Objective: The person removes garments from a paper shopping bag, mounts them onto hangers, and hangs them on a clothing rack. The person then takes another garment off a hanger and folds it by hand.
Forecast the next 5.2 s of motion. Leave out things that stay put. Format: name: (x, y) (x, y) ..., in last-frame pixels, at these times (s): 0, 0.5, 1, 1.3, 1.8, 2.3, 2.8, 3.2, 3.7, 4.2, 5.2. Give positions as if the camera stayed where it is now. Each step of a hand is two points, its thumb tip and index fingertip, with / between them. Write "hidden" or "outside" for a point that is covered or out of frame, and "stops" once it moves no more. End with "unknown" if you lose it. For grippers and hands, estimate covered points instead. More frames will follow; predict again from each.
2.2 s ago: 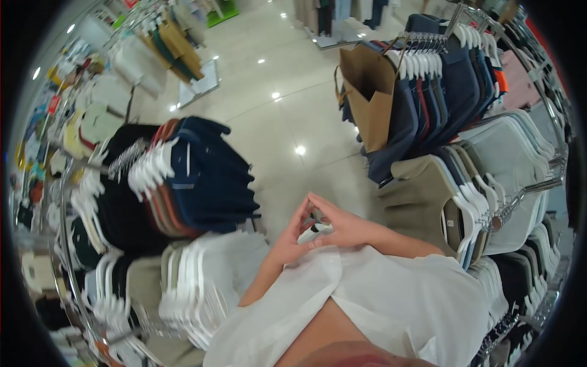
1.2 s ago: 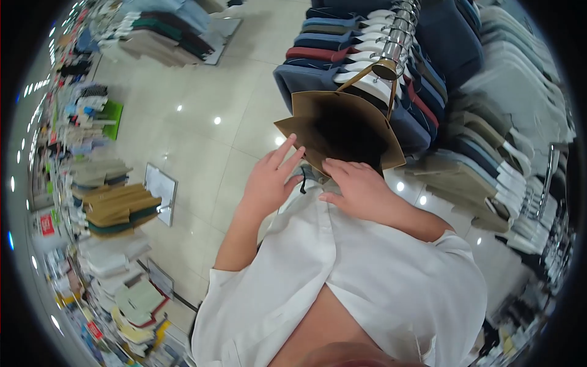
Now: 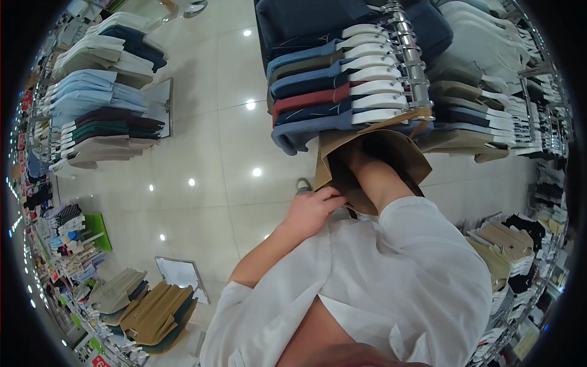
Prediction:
black T-shirt: hidden hidden (462, 198) (456, 226) (491, 238) (513, 221) (519, 222) (536, 214) (539, 217) (546, 204) (556, 189)
brown paper shopping bag: (367, 165) (370, 168) (350, 151) (347, 151) (347, 151) hidden hidden hidden hidden hidden hidden
left hand: (331, 208)/(344, 200) (344, 209)/(350, 203) (375, 243)/(380, 213) (412, 253)/(421, 237) (477, 228)/(474, 214) (511, 194)/(506, 208) (506, 185)/(500, 184) (534, 217)/(539, 212) (538, 221)/(537, 220) (547, 205)/(546, 205) (557, 181)/(557, 178)

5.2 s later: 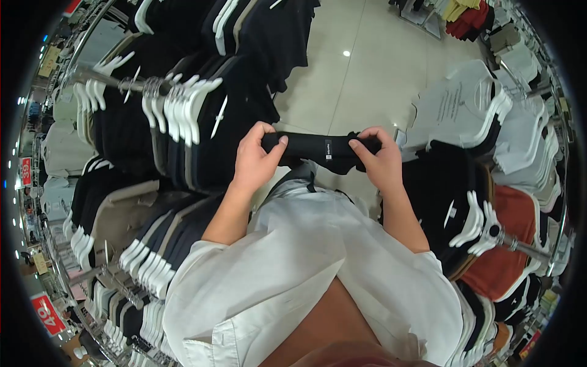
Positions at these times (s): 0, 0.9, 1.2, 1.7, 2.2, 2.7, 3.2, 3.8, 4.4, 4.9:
black T-shirt: (321, 150) (297, 0) outside outside outside (332, 0) outside outside outside outside
left hand: (286, 140)/(273, 136) (269, 7)/(270, 5) outside outside (324, 6)/(317, 0) (319, 5)/(315, 0) outside outside outside outside
right hand: (351, 143)/(360, 138) outside outside outside outside outside outside outside outside outside

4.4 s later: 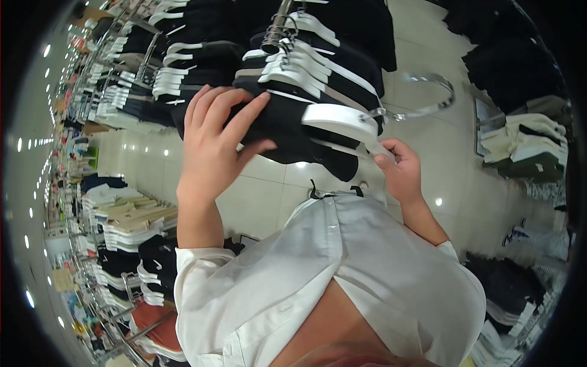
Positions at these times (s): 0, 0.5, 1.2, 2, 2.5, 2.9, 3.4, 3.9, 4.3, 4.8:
black T-shirt: (289, 133) (280, 144) (283, 163) (284, 174) (269, 170) (264, 162) (265, 157) (278, 159) (294, 160) (303, 156)
white plastic hanger: (344, 121) (342, 129) (321, 141) (276, 149) (253, 145) (240, 140) (233, 142) (259, 142) (270, 148) (256, 154)
left hand: (260, 140)/(264, 98) (249, 137)/(250, 104) (281, 154)/(271, 127) (245, 167)/(230, 149) (220, 159)/(203, 145) (204, 150)/(187, 137) (197, 147)/(180, 134) (235, 153)/(221, 136) (244, 167)/(228, 152) (227, 171)/(204, 154)
right hand: (373, 155)/(375, 150) (378, 161)/(381, 150) (381, 167)/(376, 152) (365, 146)/(354, 128) (363, 148)/(355, 124) (361, 142)/(354, 123) (359, 140)/(345, 123) (371, 137)/(360, 119) (382, 138)/(371, 118) (377, 138)/(363, 118)

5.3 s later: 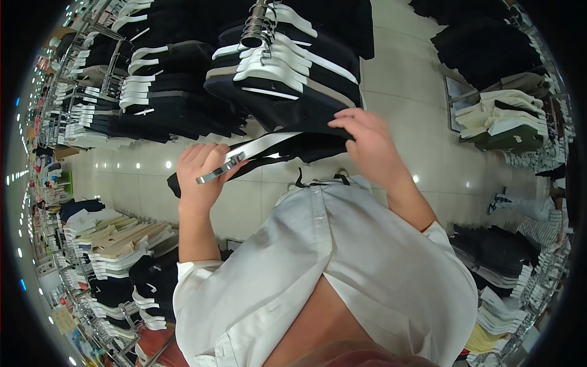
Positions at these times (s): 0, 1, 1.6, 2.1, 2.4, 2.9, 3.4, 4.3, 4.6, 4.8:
black T-shirt: (298, 149) (292, 160) (314, 146) (311, 136) (323, 133) (375, 146) (431, 135) (379, 92) (334, 54) (316, 50)
white plastic hanger: (252, 149) (293, 128) (321, 112) (309, 90) (322, 90) (383, 122) (482, 121) (373, 52) (303, 21) (276, 27)
left hand: (246, 161)/(224, 151) (261, 169)/(243, 121) (258, 143)/(247, 124) (243, 123)/(231, 112) (261, 120)/(247, 105) (320, 130)/(312, 107) (348, 70)/(347, 48) (337, 104)/(329, 80) (344, 97)/(333, 76) (349, 89)/(335, 69)
right hand: (355, 141)/(337, 122) (346, 138)/(336, 119) (375, 130)/(366, 112) (403, 130)/(410, 99) (411, 130)/(416, 106) (431, 150)/(435, 134) (499, 168)/(504, 159) (414, 83)/(416, 77) (356, 41)/(359, 34) (324, 41)/(326, 32)

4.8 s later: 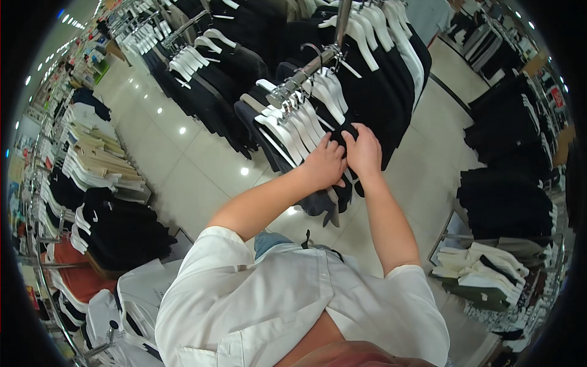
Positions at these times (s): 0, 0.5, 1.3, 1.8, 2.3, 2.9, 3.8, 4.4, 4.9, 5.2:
black T-shirt: (339, 134) (268, 82) stops
left hand: (341, 185)/(342, 161) (251, 89)/(250, 78) (273, 110)/(274, 103) (266, 112)/(268, 103) (227, 166)/(221, 159) (236, 109)/(238, 95) (267, 70)/(277, 67) (266, 74)/(276, 73) (244, 98)/(247, 82) (238, 116)/(240, 94)
right hand: (346, 133)/(355, 125) (351, 150)/(357, 140) (344, 137)/(344, 132) (364, 149)/(366, 145) (366, 198)/(371, 189) (372, 173)/(372, 167) (383, 161)/(380, 159) (386, 148)/(385, 147) (382, 165)/(386, 163) (364, 171)/(367, 167)

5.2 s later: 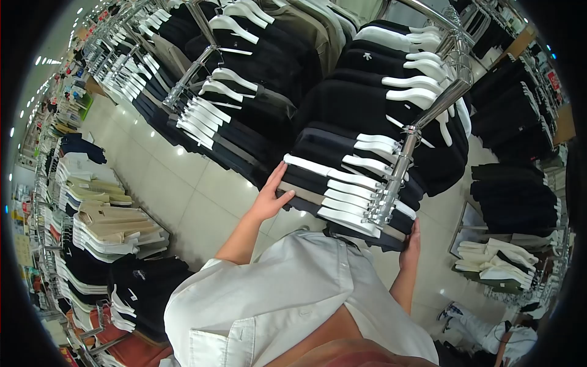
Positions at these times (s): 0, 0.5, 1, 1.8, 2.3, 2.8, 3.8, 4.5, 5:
left hand: (293, 193)/(286, 164) (290, 202)/(279, 171) (295, 216)/(290, 182) (317, 196)/(319, 170) unknown
right hand: (420, 231)/(416, 218) (417, 241)/(423, 239) (406, 245)/(410, 241) (391, 222)/(405, 210) (396, 219)/(406, 203) (401, 221)/(421, 208) (392, 225)/(411, 213) (390, 234)/(411, 224) (393, 236)/(411, 226)

